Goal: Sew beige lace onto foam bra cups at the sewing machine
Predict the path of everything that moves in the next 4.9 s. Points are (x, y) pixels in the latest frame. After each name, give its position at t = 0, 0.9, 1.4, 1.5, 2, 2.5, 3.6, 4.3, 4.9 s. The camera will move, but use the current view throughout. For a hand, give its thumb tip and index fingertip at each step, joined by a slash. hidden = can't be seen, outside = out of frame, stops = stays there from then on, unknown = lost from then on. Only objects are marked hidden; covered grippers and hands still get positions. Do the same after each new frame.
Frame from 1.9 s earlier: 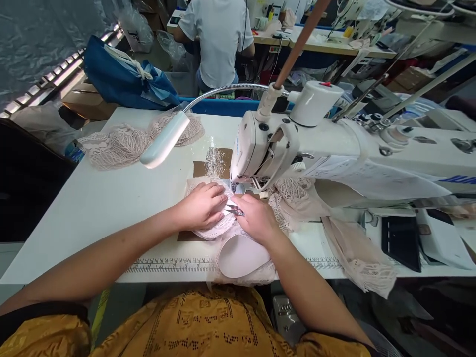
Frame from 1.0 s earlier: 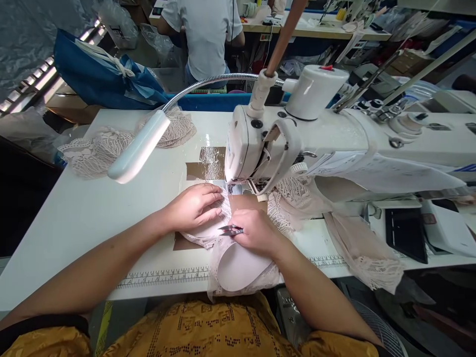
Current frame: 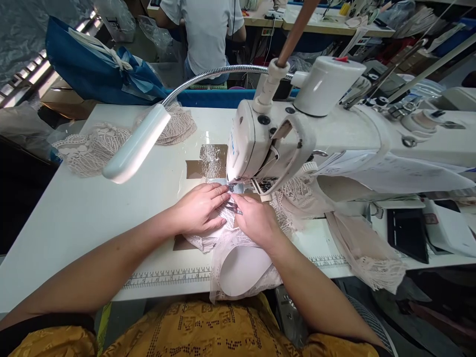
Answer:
black metal thread snips: (234, 208) (235, 212) (234, 211) (234, 211) (234, 213) (234, 212) (235, 212) (255, 213) (227, 223)
lace-covered foam bra cup: (208, 220) (206, 215) (205, 212) (205, 212) (203, 207) (203, 205) (202, 194) (201, 186) (167, 229)
lace-covered foam bra cup: (244, 268) (244, 268) (244, 268) (244, 268) (244, 268) (244, 268) (244, 268) (244, 268) (202, 259)
left hand: (226, 219)/(231, 196) (216, 218)/(231, 203) (215, 215)/(230, 199) (215, 212)/(230, 197) (220, 214)/(230, 202) (222, 212)/(231, 199) (220, 205)/(230, 199) (214, 200)/(226, 186) (164, 212)/(170, 205)
right hand: (239, 211)/(230, 194) (240, 215)/(230, 200) (238, 212)/(230, 198) (238, 212)/(230, 198) (239, 214)/(229, 198) (241, 212)/(231, 201) (240, 213)/(231, 201) (246, 218)/(250, 218) (215, 225)/(218, 235)

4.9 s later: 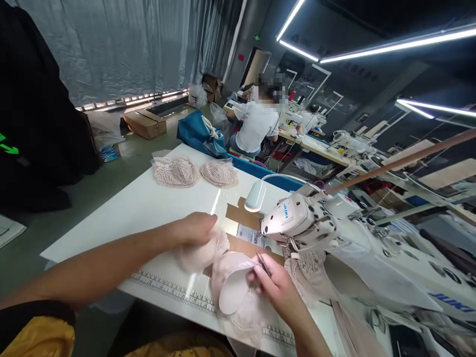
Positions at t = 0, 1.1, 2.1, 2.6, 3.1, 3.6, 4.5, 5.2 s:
black metal thread snips: (264, 265) (315, 288) (331, 332) (283, 290) (293, 278) (317, 330) hidden hidden
lace-covered foam bra cup: (238, 288) (300, 286) hidden hidden hidden hidden hidden hidden
stack of beige lace and cups: (357, 335) (357, 335) (271, 319) (224, 300) (241, 295) (253, 291) (186, 274) (188, 274)
left hand: (207, 235)/(211, 231) (202, 204)/(203, 197) (319, 356)/outside (230, 280)/(229, 276) unknown
right hand: (255, 262)/(252, 273) (309, 286)/(307, 280) (316, 321)/(304, 318) (285, 293)/(281, 287) (288, 275)/(285, 275) (303, 328)/(296, 298) unknown

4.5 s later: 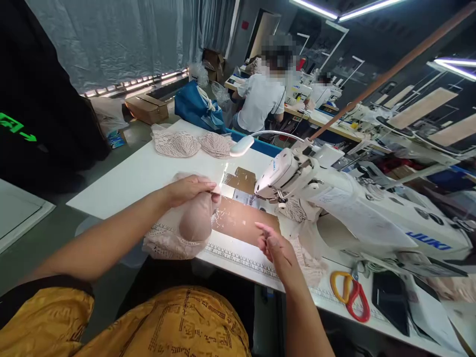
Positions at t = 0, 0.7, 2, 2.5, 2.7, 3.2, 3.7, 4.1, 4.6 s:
stack of beige lace and cups: (186, 223) (188, 224) (217, 249) hidden hidden hidden hidden hidden hidden
beige lace and mesh piece: hidden hidden (190, 188) (183, 187) (158, 184) stops
lace-covered foam bra cup: hidden hidden hidden (353, 297) (258, 240) (237, 226) (228, 267) (235, 243) (240, 226)
left hand: (219, 186)/(219, 197) (207, 210)/(223, 198) (234, 202)/(241, 195) (191, 202)/(190, 194) (193, 222)/(203, 194) (205, 222)/(206, 225) (225, 258)/(240, 225) (223, 245)/(229, 244) (220, 214)/(235, 221)

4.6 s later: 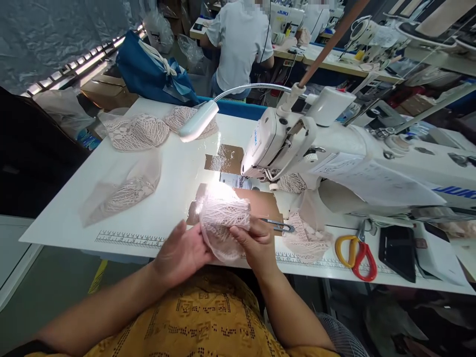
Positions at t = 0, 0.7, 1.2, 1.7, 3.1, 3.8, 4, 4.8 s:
lace-covered foam bra cup: (225, 224) (194, 242) (190, 244) (195, 245) (199, 215) (220, 192) (219, 195) (219, 183)
left hand: (195, 217)/(220, 216) (188, 254)/(201, 213) (198, 246)/(203, 232) (206, 234)/(206, 234) (199, 194)/(201, 196) (240, 206)/(233, 209) (238, 197)/(241, 197) (238, 188)/(243, 184)
right hand: (229, 228)/(233, 240) (207, 247)/(206, 244) (209, 232)/(213, 239) (212, 230)/(215, 238) (246, 211)/(243, 212) (245, 204)/(238, 205) (247, 203)/(238, 201) (248, 198)/(238, 191)

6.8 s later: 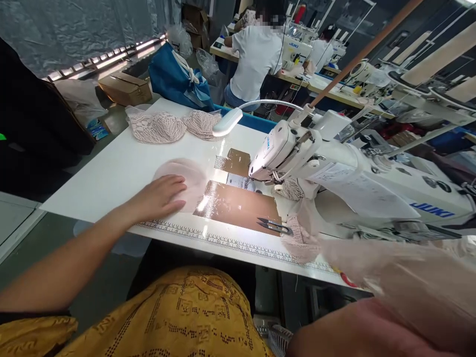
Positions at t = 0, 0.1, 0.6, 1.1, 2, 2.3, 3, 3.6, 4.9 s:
lace-covered foam bra cup: (181, 184) (158, 179) (150, 170) stops
lace-covered foam bra cup: hidden (335, 256) (231, 214) (219, 252) (226, 217) (224, 217) (214, 242) (217, 234) (200, 162)
left hand: (183, 201)/(185, 188) (179, 205)/(179, 180) (192, 211)/(200, 212) (202, 245)/(218, 225) (188, 200)/(212, 203) unknown

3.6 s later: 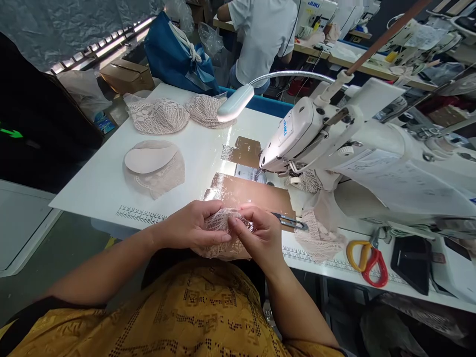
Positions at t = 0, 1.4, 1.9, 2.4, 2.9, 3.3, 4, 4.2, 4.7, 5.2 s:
lace-covered foam bra cup: (225, 234) (204, 153) (230, 178) (230, 177) (230, 172) (233, 170) (235, 205) stops
left hand: (228, 237)/(225, 228) (219, 149)/(210, 156) (257, 196)/(249, 201) (254, 183)/(256, 182) (253, 181)/(258, 177) (245, 177)/(251, 170) (244, 201)/(248, 193) (247, 203)/(252, 198) (248, 201)/(254, 189) (245, 195)/(255, 182)
right hand: (230, 217)/(234, 225) (281, 200)/(275, 197) (259, 197)/(249, 196) (262, 193)/(252, 185) (263, 197)/(251, 185) (264, 194)/(253, 184) (265, 192)/(254, 185) (264, 196)/(253, 186) (267, 196)/(256, 192) (265, 192)/(253, 187)

